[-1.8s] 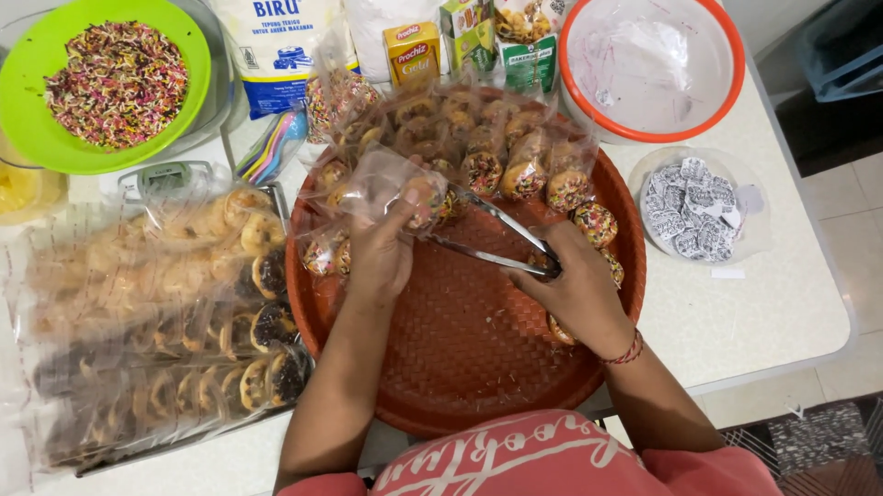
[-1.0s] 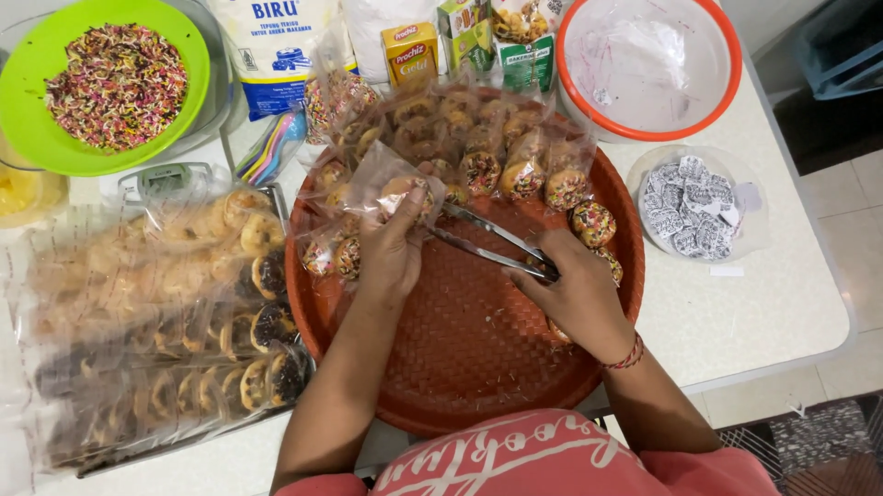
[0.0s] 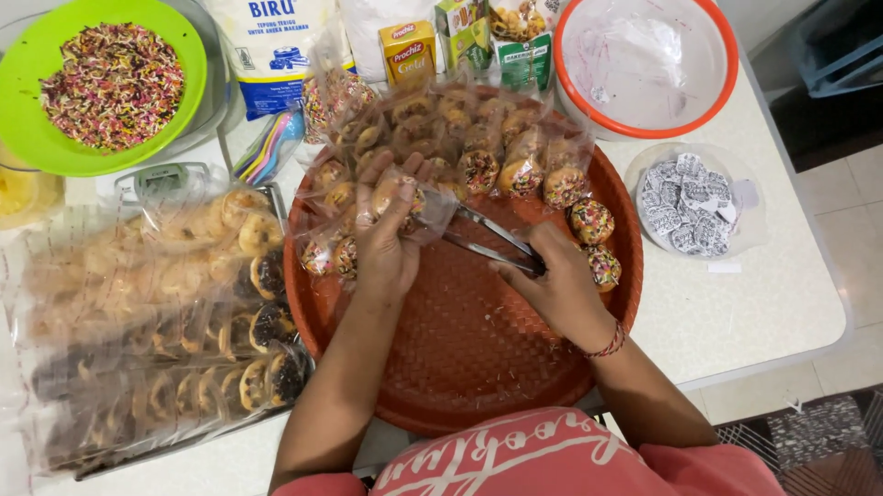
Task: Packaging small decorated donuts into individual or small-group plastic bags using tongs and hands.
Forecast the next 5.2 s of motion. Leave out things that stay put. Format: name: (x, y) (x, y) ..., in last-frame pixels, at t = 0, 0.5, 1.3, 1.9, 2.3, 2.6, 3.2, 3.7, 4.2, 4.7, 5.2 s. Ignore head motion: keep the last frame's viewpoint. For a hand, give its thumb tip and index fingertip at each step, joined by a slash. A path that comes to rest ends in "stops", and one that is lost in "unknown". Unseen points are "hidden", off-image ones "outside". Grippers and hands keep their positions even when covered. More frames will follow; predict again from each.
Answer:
metal tongs: (491, 238) (483, 318) (482, 333) stops
sprinkled mini donut: (396, 197) (376, 197) (458, 226) (484, 202) (480, 203) (484, 200) (491, 194) stops
clear plastic bag: (408, 203) (384, 198) (471, 223) (484, 198) (480, 199) (484, 196) (492, 188) stops
clear plastic bag: hidden hidden hidden hidden hidden hidden hidden (627, 75) (531, 134) (466, 210) (466, 286)
left hand: (410, 188)/(386, 156) (358, 190)/(376, 161) (496, 244)/(445, 187) (470, 225)/(468, 201) (502, 262)/(511, 235) (500, 251)/(506, 209) (497, 246)/(507, 214) (495, 239)/(506, 211) (480, 215)/(455, 186) (461, 210)/(449, 219) (473, 267)/(459, 275)
right hand: (499, 266)/(512, 236) (503, 347)/(497, 295) (480, 218)/(466, 213) (494, 218)/(488, 186) (479, 201)/(481, 196) (469, 191)/(482, 174) (637, 115)/(638, 101) (642, 94)/(635, 105) (562, 150)/(558, 148) (473, 219)/(489, 175) (486, 216)/(464, 217)

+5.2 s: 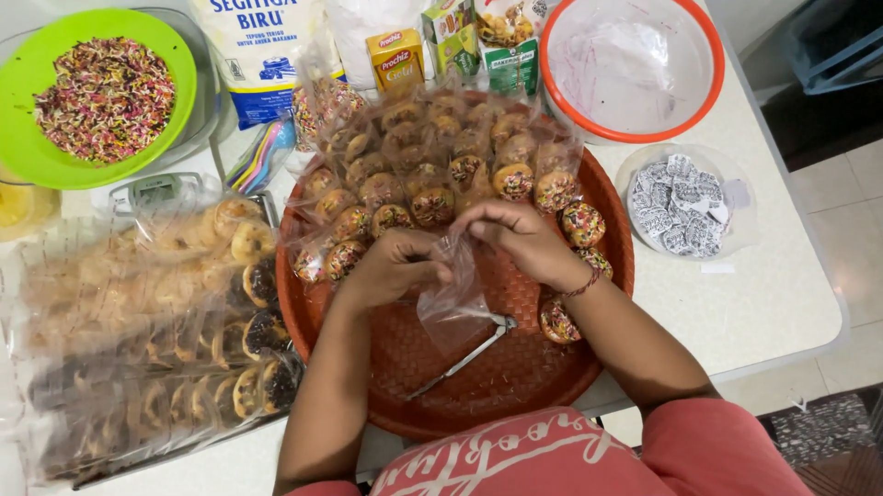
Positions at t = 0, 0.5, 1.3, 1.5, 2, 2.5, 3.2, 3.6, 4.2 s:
metal tongs: (472, 342) (472, 342) (472, 342) (472, 342) (472, 342) (472, 342) (472, 342) (453, 339) (658, 246)
clear plastic bag: (453, 292) (458, 280) (458, 233) (459, 233) (460, 233) (462, 233) (404, 231) (373, 225) (371, 223)
left hand: (458, 273)/(446, 282) (447, 239)/(437, 261) (468, 255)/(465, 204) (464, 245)/(475, 215) (453, 228)/(468, 209) (444, 269)/(435, 189) (368, 200)/(366, 195) (322, 200)/(336, 196) (321, 199)/(338, 198)
right hand: (472, 222)/(451, 224) (472, 252)/(458, 238) (459, 256)/(451, 251) (457, 257)/(451, 250) (443, 257)/(450, 250) (463, 242)/(457, 230) (444, 295)/(446, 260) (472, 370)/(433, 300) (670, 277)/(690, 236)

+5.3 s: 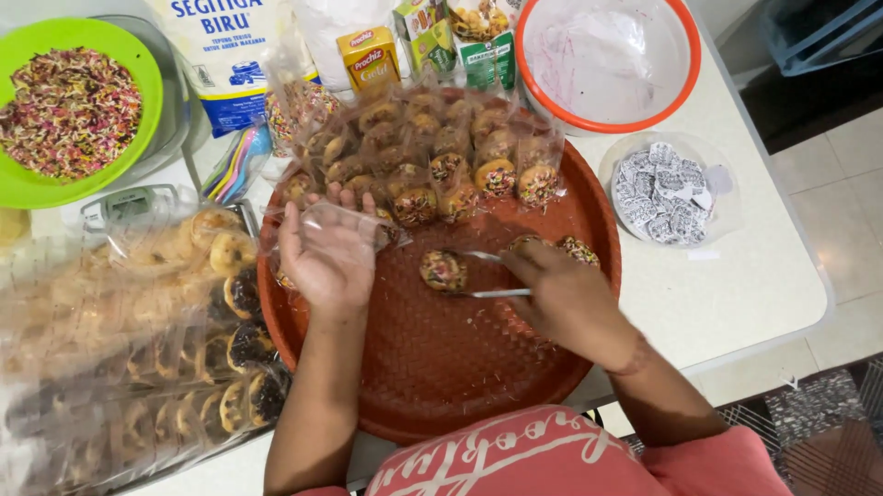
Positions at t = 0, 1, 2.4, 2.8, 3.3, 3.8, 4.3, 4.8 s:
metal tongs: (494, 276) (481, 246) (456, 244) (455, 247) (457, 253) (456, 254) (470, 267) (452, 334)
sprinkled mini donut: (443, 271) (401, 227) (380, 217) (357, 213) (355, 217) (352, 210) (336, 196) (382, 203)
clear plastic bag: (348, 227) (330, 220) (367, 210) (341, 207) (355, 213) (363, 213) (342, 200) (382, 201)
left hand: (289, 209)/(310, 199) (273, 209)/(283, 193) (367, 208)/(308, 156) (336, 198)/(295, 166) (366, 199)/(347, 176) (395, 208)/(376, 187) (375, 201)/(340, 180) (423, 222)/(410, 205)
right hand: (511, 302)/(501, 261) (504, 279)/(500, 224) (471, 274)/(470, 224) (470, 275)/(469, 236) (464, 280)/(465, 239) (462, 275)/(465, 236) (492, 304)/(484, 249) (467, 351)/(451, 297)

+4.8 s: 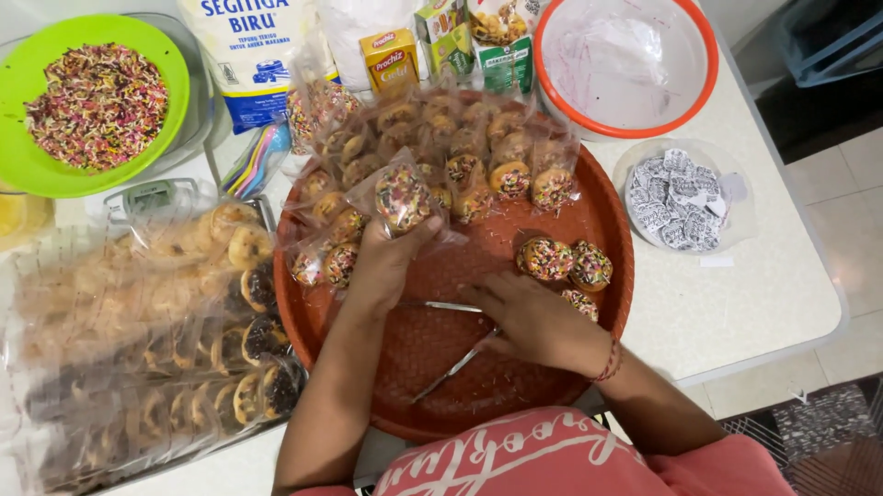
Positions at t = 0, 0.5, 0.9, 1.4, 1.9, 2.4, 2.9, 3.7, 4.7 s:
sprinkled mini donut: (402, 198) (449, 200) (483, 202) (522, 203) stops
clear plastic bag: (402, 197) (444, 225) (474, 246) (523, 198) stops
clear plastic bag: hidden hidden hidden hidden hidden hidden (609, 78) (669, 23) (444, 202)
left hand: (441, 219)/(428, 201) (457, 268)/(464, 260) (482, 261)/(471, 238) (465, 235)/(448, 219) (457, 232)/(456, 232) (451, 218)/(433, 249) (442, 213)/(438, 239) (437, 212)/(439, 221) (445, 215)/(444, 205)
right hand: (480, 349)/(465, 295) (466, 281)/(432, 260) (514, 256)/(496, 233) (529, 223)/(527, 180) (529, 211)/(552, 162) (651, 98)/(637, 87) (612, 114)/(611, 120) (648, 70)/(649, 64) (461, 217)/(463, 208)

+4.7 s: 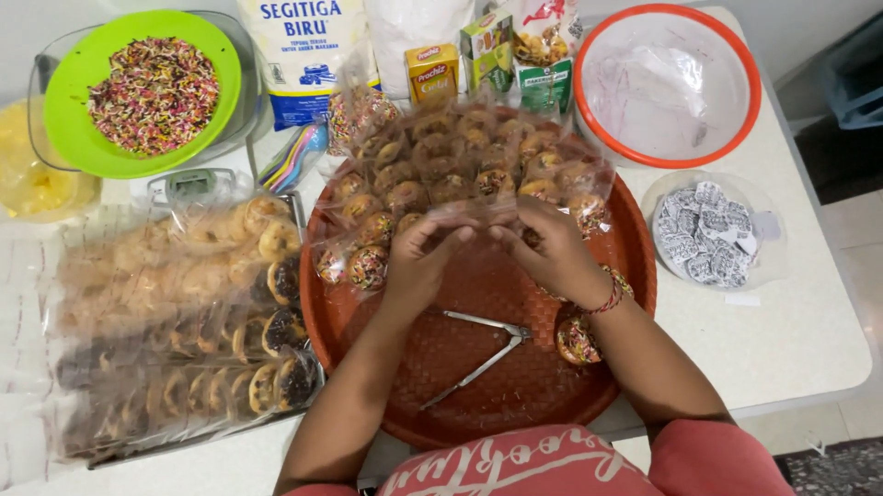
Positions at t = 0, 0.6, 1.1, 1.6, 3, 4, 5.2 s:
metal tongs: (487, 349) (487, 349) (487, 349) (487, 349) (487, 349) (470, 343) (616, 282)
clear plastic bag: (472, 216) (464, 244) (470, 212) (464, 222) (489, 214) (405, 219) (387, 217)
left hand: (472, 229)/(472, 218) (459, 220)/(471, 234) (462, 218)/(460, 214) (474, 231)/(465, 223) (443, 218)/(406, 187) (362, 183)/(375, 184) (347, 184)/(362, 184)
right hand: (487, 232)/(490, 223) (516, 209)/(495, 210) (523, 215)/(518, 197) (483, 247)/(474, 218) (464, 235)/(453, 217) (487, 378)/(461, 304) (633, 312)/(637, 273)

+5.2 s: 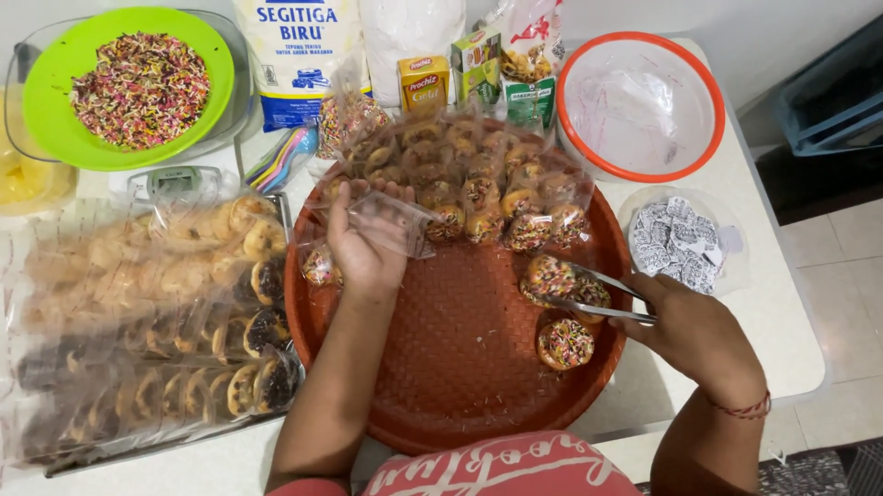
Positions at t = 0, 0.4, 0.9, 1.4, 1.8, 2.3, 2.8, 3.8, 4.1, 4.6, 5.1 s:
metal tongs: (600, 292) (504, 280) (497, 282) (505, 284) (494, 299) (489, 257) (491, 252) stops
sprinkled mini donut: (549, 278) (444, 277) (438, 270) (442, 283) (438, 286) (426, 225) (432, 218) (438, 209) (426, 203) stops
clear plastic bag: (384, 222) (381, 221) (378, 219) (379, 220) (380, 218) (375, 209) (393, 208) (418, 195) (402, 192) (403, 196) (417, 196)
left hand: (346, 188)/(360, 188) (340, 183)/(359, 184) (338, 187)/(359, 188) (339, 186)/(357, 185) (331, 187)/(353, 181) (325, 185)/(327, 177) (361, 187)/(348, 158) (442, 203)/(398, 155) (415, 188)/(382, 165) (401, 188)/(395, 181) (435, 191)/(418, 174)
right hand: (618, 320)/(621, 283) (529, 318)/(526, 266) (515, 315)/(511, 263) (526, 318)/(520, 263) (514, 326)/(513, 286) (496, 289)/(505, 242) (498, 286)/(505, 244) (495, 278)/(507, 235) stops

